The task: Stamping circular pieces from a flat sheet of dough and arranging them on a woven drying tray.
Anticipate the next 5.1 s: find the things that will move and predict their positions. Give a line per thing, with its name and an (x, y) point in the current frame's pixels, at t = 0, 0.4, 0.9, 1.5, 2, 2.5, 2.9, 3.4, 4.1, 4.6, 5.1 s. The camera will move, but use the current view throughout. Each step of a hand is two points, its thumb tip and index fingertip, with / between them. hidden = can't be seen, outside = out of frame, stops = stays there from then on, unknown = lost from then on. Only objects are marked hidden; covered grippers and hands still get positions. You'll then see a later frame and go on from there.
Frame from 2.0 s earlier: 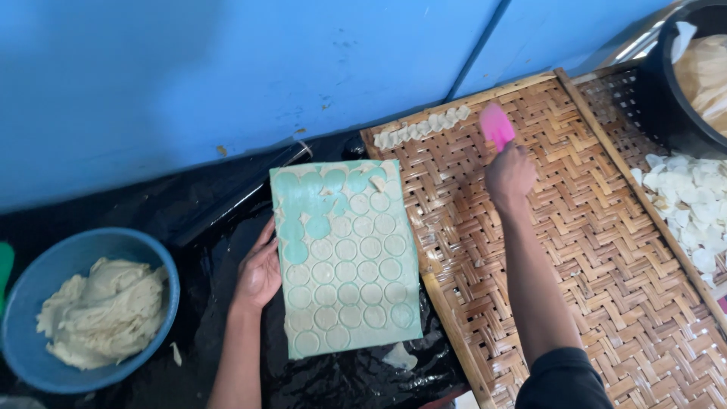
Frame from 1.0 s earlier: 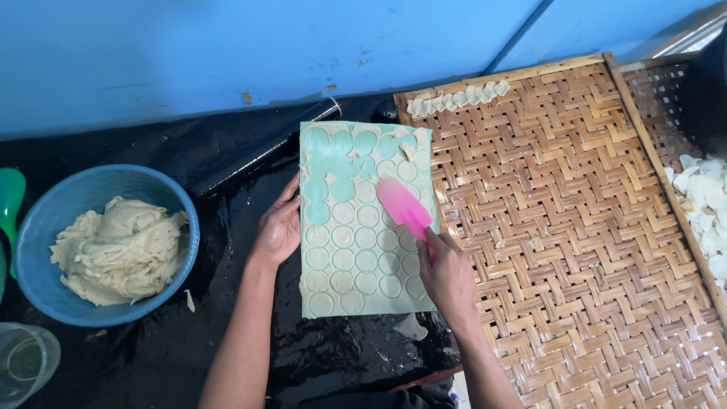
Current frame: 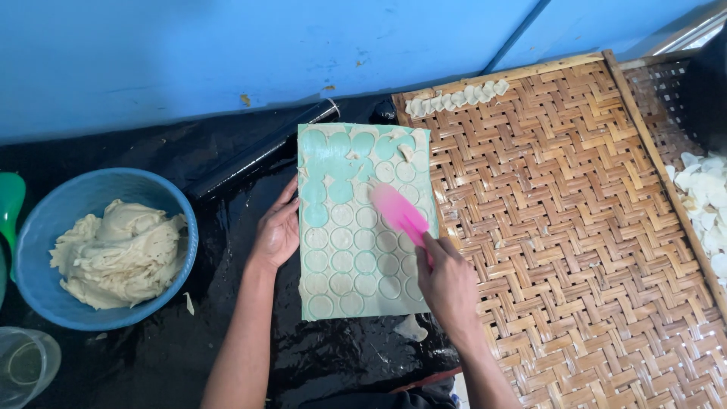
pink spatula: (399, 211) (384, 209) (386, 200) (388, 196) (386, 190) (403, 179) (401, 196) (402, 214) (399, 205) (519, 130) (534, 105)
round dough piece: (362, 194) (362, 194) (362, 194) (362, 194) (362, 194) (362, 194) (362, 194) (362, 194) (372, 190) (507, 106) (523, 81)
right hand: (421, 249)/(425, 237) (404, 244)/(409, 230) (406, 237)/(411, 223) (407, 233)/(410, 220) (403, 229)/(407, 215) (422, 220)/(422, 206) (419, 233)/(425, 220) (420, 246)/(424, 235) (421, 243)/(418, 236) (519, 163)/(517, 162) (532, 130)/(535, 132)

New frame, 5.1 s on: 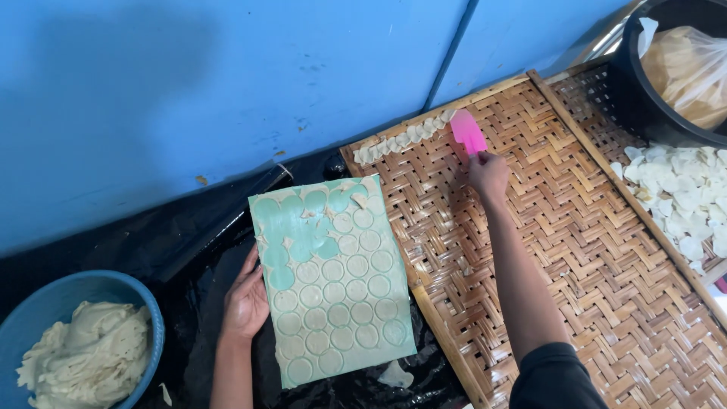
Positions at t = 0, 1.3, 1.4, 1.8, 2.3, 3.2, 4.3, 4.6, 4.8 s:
pink spatula: (468, 133) (377, 239) (377, 239) (375, 239) (370, 240) (364, 241) (475, 131) stops
round dough piece: (343, 223) (343, 223) (343, 223) (343, 223) (343, 223) (337, 225) (455, 117) stops
right hand: (472, 156)/(476, 156) (397, 273)/(402, 260) (395, 272)/(401, 260) (393, 271)/(398, 259) (390, 270)/(394, 256) (390, 274)/(388, 267) (483, 152)/(486, 153) (487, 154)/(491, 156) (489, 161)/(492, 151)

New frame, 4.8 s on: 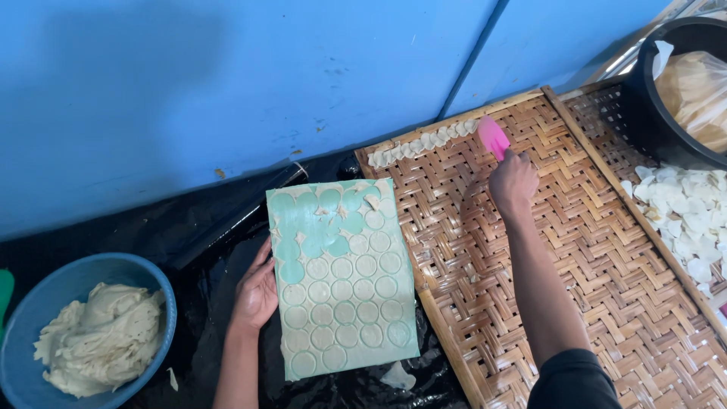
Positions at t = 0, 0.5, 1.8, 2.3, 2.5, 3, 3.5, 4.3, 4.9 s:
pink spatula: (493, 137) (446, 194) (407, 253) (398, 257) (402, 254) (446, 209) (497, 128) (506, 132) (395, 250)
round dough piece: (379, 241) (379, 241) (379, 241) (373, 243) (379, 240) (427, 189) (481, 112) (478, 119) (478, 119)
right hand: (505, 164)/(508, 155) (461, 228)/(466, 220) (424, 284)/(428, 274) (423, 290)/(423, 283) (428, 289)/(419, 287) (463, 246)/(456, 242) (502, 152)/(500, 153) (510, 165)/(518, 148) (417, 283)/(422, 269)

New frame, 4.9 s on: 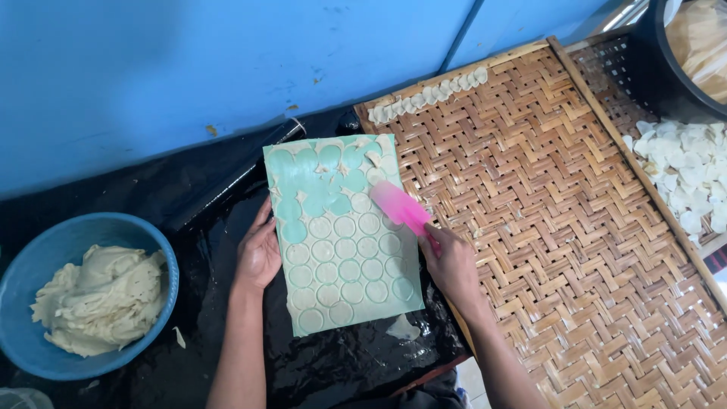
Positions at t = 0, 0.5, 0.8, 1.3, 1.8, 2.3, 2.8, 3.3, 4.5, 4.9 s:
pink spatula: (400, 207) (397, 212) (394, 213) (390, 214) (404, 202) (514, 105) (516, 84) (520, 79) (406, 191) (399, 193)
round dough piece: (361, 202) (361, 202) (361, 202) (359, 203) (375, 186) (494, 86) (497, 66) (490, 70) stops
right hand: (422, 239)/(426, 225) (420, 242)/(422, 228) (415, 240)/(417, 230) (412, 243)/(415, 231) (433, 236)/(422, 232) (518, 134)/(515, 137) (519, 106)/(520, 109) (525, 115)/(531, 102) (420, 221)/(424, 216) (419, 225)/(421, 217)

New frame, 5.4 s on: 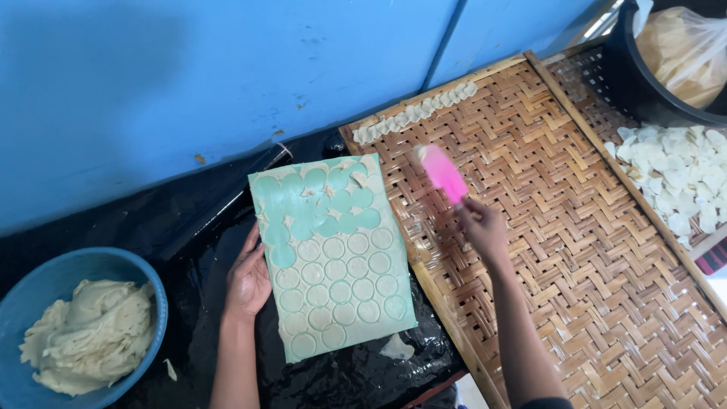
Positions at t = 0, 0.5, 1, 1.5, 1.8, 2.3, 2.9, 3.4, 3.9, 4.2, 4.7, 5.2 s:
pink spatula: (443, 173) (498, 104) (500, 96) (503, 93) (426, 174) (398, 250) (390, 255) (384, 258) (438, 203) (497, 136) (504, 97) (515, 97)
round dough piece: (421, 153) (481, 86) stops
round dough piece: (358, 243) (358, 243) (358, 243) (358, 243) (358, 243) (358, 243) (358, 243) (357, 246) (414, 185) (479, 116) (487, 80) (485, 83)
right hand: (459, 209)/(459, 200) (501, 128)/(504, 128) (503, 116)/(508, 115) (506, 123)/(514, 117) (445, 205)/(449, 196) (421, 283)/(424, 269) (414, 286)/(415, 271) (408, 288)/(412, 275) (456, 241)/(455, 231) (501, 163)/(508, 161) (506, 119)/(511, 119) (512, 122)/(526, 118)

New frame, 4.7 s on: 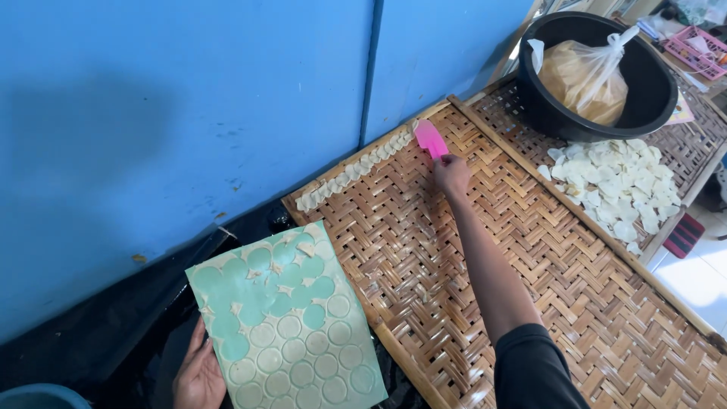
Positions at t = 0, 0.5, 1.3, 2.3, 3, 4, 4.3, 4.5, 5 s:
pink spatula: (431, 140) (439, 140) (362, 284) (361, 318) (384, 268) (442, 134) (441, 133) (442, 133) (361, 270)
round dough piece: (338, 306) (338, 306) (338, 306) (338, 306) (362, 249) (425, 120) (420, 126) stops
left hand: (207, 342)/(209, 312) (209, 342)/(212, 313) (203, 346)/(208, 317) (197, 351)/(204, 324) (201, 349)/(205, 321) (205, 346)/(209, 322) (204, 347)/(209, 322) (203, 347)/(209, 320) (199, 353)/(204, 326)
right hand: (437, 159)/(442, 158) (441, 162)/(453, 156) (385, 317)/(391, 303) (385, 350)/(388, 339) (404, 304)/(401, 303) (446, 152)/(452, 152) (448, 157)/(455, 153) (449, 160)/(456, 155) (389, 302)/(393, 288)

